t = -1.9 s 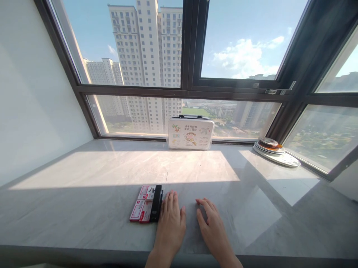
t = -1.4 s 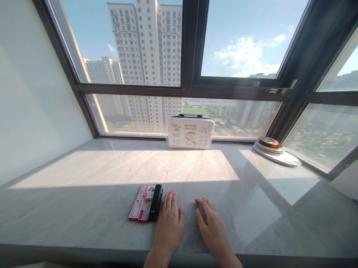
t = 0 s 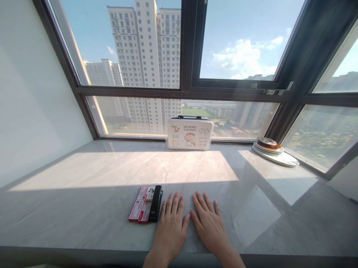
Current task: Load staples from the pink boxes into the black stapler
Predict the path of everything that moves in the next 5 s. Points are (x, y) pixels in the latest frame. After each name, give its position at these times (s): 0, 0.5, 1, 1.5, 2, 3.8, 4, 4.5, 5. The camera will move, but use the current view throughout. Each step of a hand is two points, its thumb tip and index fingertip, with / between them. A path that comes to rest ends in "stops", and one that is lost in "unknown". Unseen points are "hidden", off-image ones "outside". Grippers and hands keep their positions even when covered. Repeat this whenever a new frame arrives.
black stapler: (156, 203) (156, 203) (156, 203) (156, 203) (156, 203) (182, 209) (196, 207) (195, 202) (199, 200)

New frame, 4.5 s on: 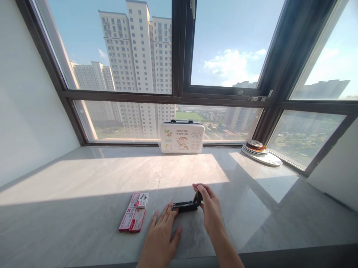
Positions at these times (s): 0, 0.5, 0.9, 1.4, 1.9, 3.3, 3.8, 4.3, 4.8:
pink staple box: (138, 220) (138, 219) (181, 233) (188, 224) (183, 224) (183, 231) stops
left hand: (176, 226)/(180, 210) (147, 231)/(145, 215) (180, 237)/(183, 226) (180, 233)/(181, 215) (178, 235)/(180, 216) (175, 217)/(175, 210) (175, 218)/(174, 213) stops
right hand: (202, 187)/(197, 186) (225, 218)/(218, 216) (190, 222)/(192, 234) (194, 221)/(193, 221) (190, 221)/(186, 222) (182, 219)/(179, 218) (183, 209)/(181, 208) (189, 219)/(187, 216) (189, 200)/(193, 201)

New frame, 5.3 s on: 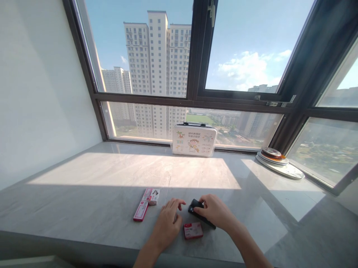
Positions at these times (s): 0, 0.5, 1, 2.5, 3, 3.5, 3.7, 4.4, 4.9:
black stapler: (200, 213) (212, 219) (199, 215) stops
pink staple box: (193, 231) (187, 220) (190, 223) hidden (191, 236) stops
pink staple box: (140, 211) (140, 211) (140, 211) (194, 218) (195, 224) stops
pink staple box: (147, 195) (147, 195) (147, 195) (147, 195) (137, 211) (190, 220) stops
left hand: (178, 217)/(188, 205) (182, 233)/(190, 209) (195, 240)/(196, 208) (196, 227)/(192, 200) (138, 219)/(138, 207) (197, 236)/(193, 210) (201, 243)/(197, 212) (201, 244)/(195, 208) (155, 193)/(149, 194)
right hand: (195, 208)/(201, 210) (211, 212)/(207, 214) (200, 210)/(195, 208) (200, 215)/(201, 206) (200, 215)/(201, 205) (200, 215)/(199, 207) (199, 216)/(198, 208) (208, 222)/(203, 215) (207, 236)/(212, 212)

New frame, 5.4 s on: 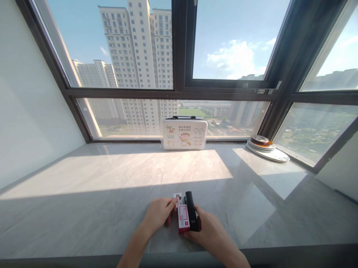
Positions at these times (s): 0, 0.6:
black stapler: (191, 210) (221, 200)
pink staple box: (184, 230) (217, 218)
pink staple box: (183, 217) (213, 205)
white and pink staple box with stapler picture: (178, 199) (208, 191)
left hand: (177, 197)/(173, 215) (211, 191)/(206, 208)
right hand: (189, 236)/(187, 213) (219, 221)/(216, 209)

